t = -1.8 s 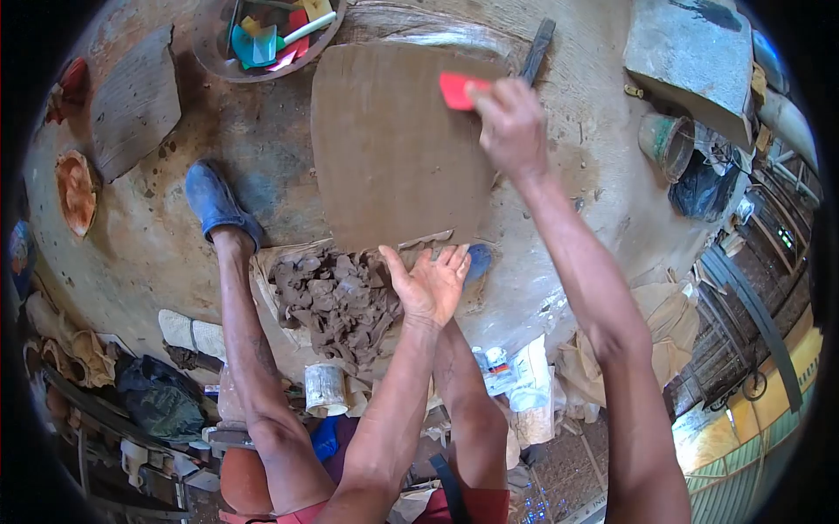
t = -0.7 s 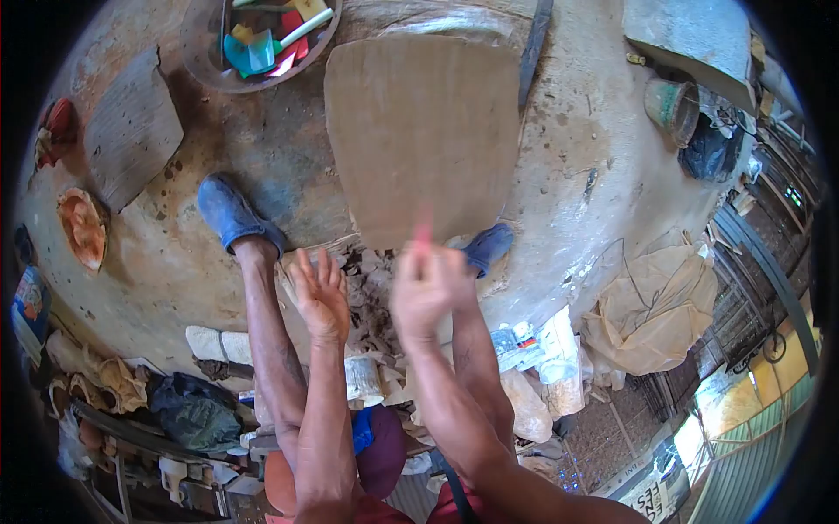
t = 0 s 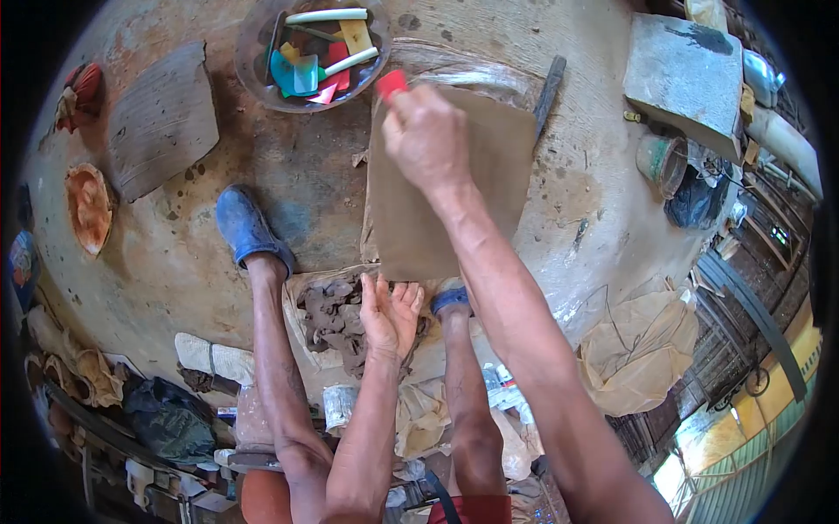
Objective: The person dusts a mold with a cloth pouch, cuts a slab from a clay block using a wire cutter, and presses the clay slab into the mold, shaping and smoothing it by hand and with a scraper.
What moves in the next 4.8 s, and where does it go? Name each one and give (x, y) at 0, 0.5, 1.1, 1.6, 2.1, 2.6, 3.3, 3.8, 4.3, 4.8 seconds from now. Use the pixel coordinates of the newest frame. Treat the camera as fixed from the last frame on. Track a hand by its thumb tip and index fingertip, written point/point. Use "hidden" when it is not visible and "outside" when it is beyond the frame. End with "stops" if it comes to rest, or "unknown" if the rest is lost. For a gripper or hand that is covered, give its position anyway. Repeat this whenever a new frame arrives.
red plastic scraper: (392, 86) (352, 295) (294, 231) stops
long dark bow wire cutter: (548, 97) (548, 97) (522, 159) (629, 252) (675, 278) (666, 216) (469, 94) (442, 71) (432, 74) (440, 78)
left hand: (358, 275)/(394, 263) (293, 315)/(306, 306) (397, 324)/(357, 306) (655, 189)/(648, 191) (646, 307)/(641, 306) (621, 333)/(654, 282) (283, 117)/(295, 88) (265, 111)/(275, 87) (268, 120)/(281, 96) (269, 134)/(281, 109)
right hand: (394, 112)/(398, 110) (373, 313)/(368, 302) (500, 207)/(509, 203) (567, 344)/(565, 335) (612, 364)/(602, 355) (618, 335)/(629, 318) (578, 152)/(579, 129) (565, 143)/(552, 109) (563, 145)/(546, 115) (562, 144)/(544, 118)

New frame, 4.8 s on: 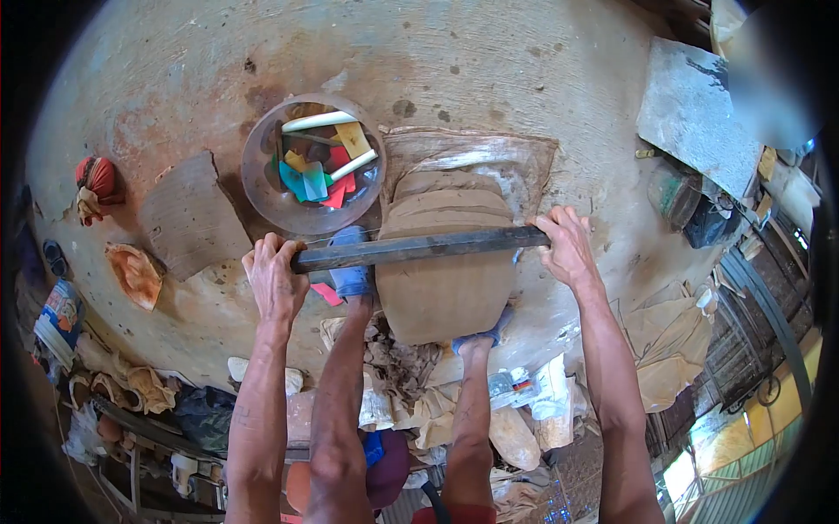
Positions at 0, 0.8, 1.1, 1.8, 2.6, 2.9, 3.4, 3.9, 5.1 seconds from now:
long dark bow wire cutter: (422, 245) (430, 259) (424, 262) (451, 326) (466, 372) (470, 380) (540, 254) (546, 195) (546, 195)
cut clay slab: hidden hidden hidden (441, 274) (441, 274) (441, 274) (441, 274) (440, 272) (482, 380)
left hand: (297, 268)/(301, 247) (296, 265)/(302, 250) (296, 270)/(301, 254) (346, 321)/(352, 309) (373, 358)/(380, 344) (404, 372)/(422, 364) (406, 343)/(389, 330) (403, 341)/(402, 331) (440, 433)/(484, 392)
right hand: (545, 247)/(531, 224) (544, 249)/(537, 236) (542, 249)/(537, 236) (540, 304)/(538, 292) (512, 355)/(512, 345) (519, 371)/(522, 364) (507, 289)/(524, 280) (462, 326)/(452, 325) (527, 428)/(510, 410)

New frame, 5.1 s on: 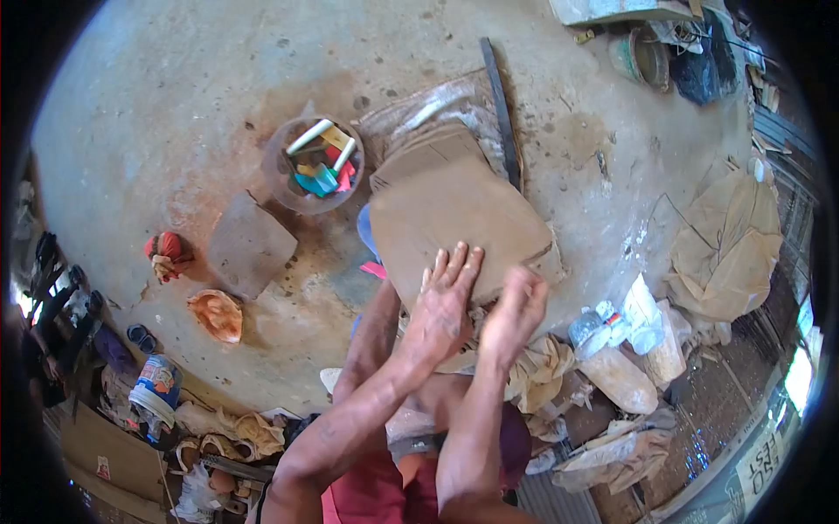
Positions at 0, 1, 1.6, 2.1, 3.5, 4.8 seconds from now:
cut clay slab: (452, 229) (264, 413) (214, 324) (221, 301) (248, 306) (241, 320)
left hand: (457, 311)/(472, 249) (254, 440)/(246, 419) (211, 358)/(207, 349) (217, 343)/(215, 333) (214, 334)/(213, 319) (227, 345)/(209, 343)
right hand: (524, 267)/(515, 268) (285, 388)/(285, 372) (195, 314)/(193, 302) (202, 290)/(198, 277) (228, 299)/(236, 279) (248, 328)/(238, 313)

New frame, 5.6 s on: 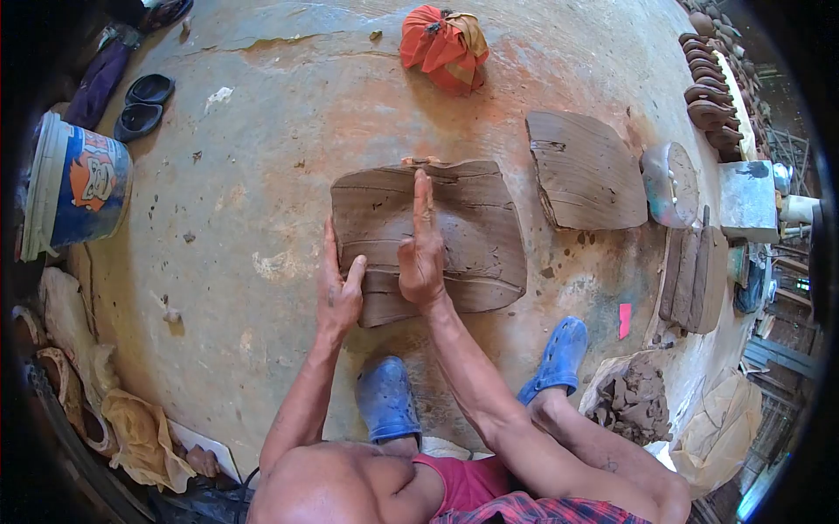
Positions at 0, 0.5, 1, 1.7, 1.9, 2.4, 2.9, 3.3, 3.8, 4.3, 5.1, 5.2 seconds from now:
cut clay slab: (430, 240) (448, 232) (433, 236) (440, 239) (435, 233) (442, 232) (441, 233) (438, 237) (433, 239) (445, 237) (441, 242) (432, 246)
left hand: (358, 258)/(328, 216) (379, 264)/(350, 209) (365, 258)/(338, 213) (333, 271)/(348, 252) (346, 284)/(363, 280) (320, 272)/(350, 253) (325, 261)/(355, 247) (329, 253)/(335, 241) (312, 241)/(333, 219) (317, 224)/(352, 212) stops
right hand: (411, 242)/(429, 167) (404, 249)/(416, 174) (384, 252)/(393, 188) (335, 274)/(352, 228) (326, 285)/(337, 208) (331, 220)/(391, 142) (344, 198)/(413, 140) (329, 247)/(364, 171) (345, 301)/(331, 234) (386, 299)/(401, 213) (507, 259)/(501, 201) (532, 250)/(503, 203)

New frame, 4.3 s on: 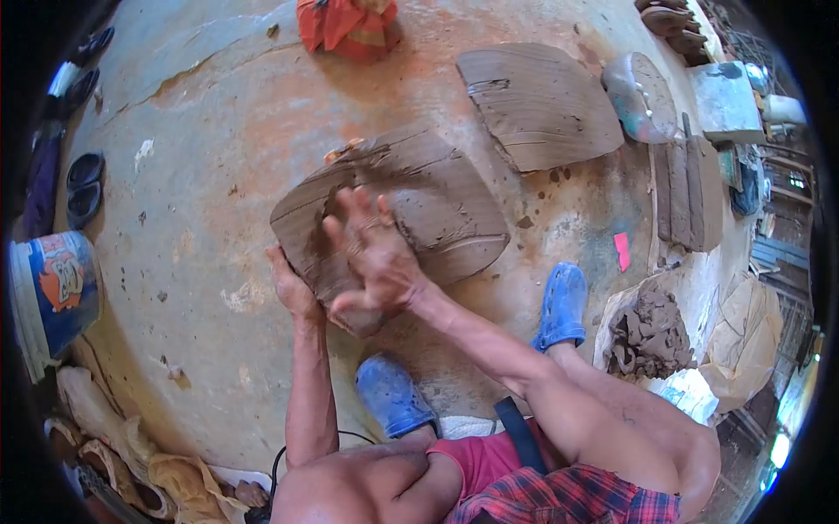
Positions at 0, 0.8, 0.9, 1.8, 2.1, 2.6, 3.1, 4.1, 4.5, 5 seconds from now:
cut clay slab: (400, 216) (389, 229) (389, 230) (375, 223) (382, 226) (386, 235) (381, 243) (358, 244) (362, 246) (372, 251)
left hand: (265, 246)/(296, 222) (264, 246)/(296, 224) (267, 241)/(295, 219) (269, 204)/(303, 193) (265, 210)/(301, 192) (267, 246)/(302, 220) (271, 265)/(299, 235) (291, 256)/(293, 240) (294, 257)/(294, 241) (297, 264)/(298, 247)
right hand: (341, 313)/(328, 218) (459, 237)/(441, 167) (486, 218)/(446, 167) (378, 142)/(353, 182) (408, 153)/(367, 166) (438, 218)/(421, 173) (386, 218)/(402, 190) (285, 138)/(292, 87) (288, 126)/(288, 86) (284, 223)/(267, 149)

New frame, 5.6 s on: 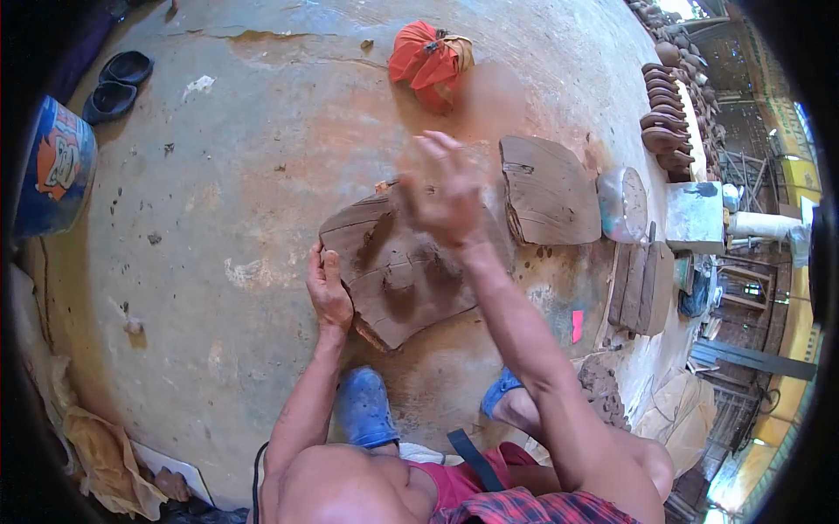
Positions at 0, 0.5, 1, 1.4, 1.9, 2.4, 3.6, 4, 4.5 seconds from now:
cut clay slab: (409, 266) (420, 261) (421, 266) (480, 314) (518, 324) stops
left hand: (329, 252)/(328, 234) (371, 280)/(309, 239) (374, 289)/(317, 243) (435, 333)/(396, 280) (481, 330)/(459, 278) (487, 330)/(463, 281) (498, 312)/(486, 258) (493, 306)/(479, 256) (493, 309)/(474, 258)
right hand: (396, 177)/(419, 138) (552, 312)/(568, 298) (472, 288)/(508, 259) (510, 344)/(552, 321) (540, 344)/(568, 338) (542, 337)/(561, 333) (544, 328)/(568, 326) (544, 322)/(576, 315) (538, 311)/(575, 293)

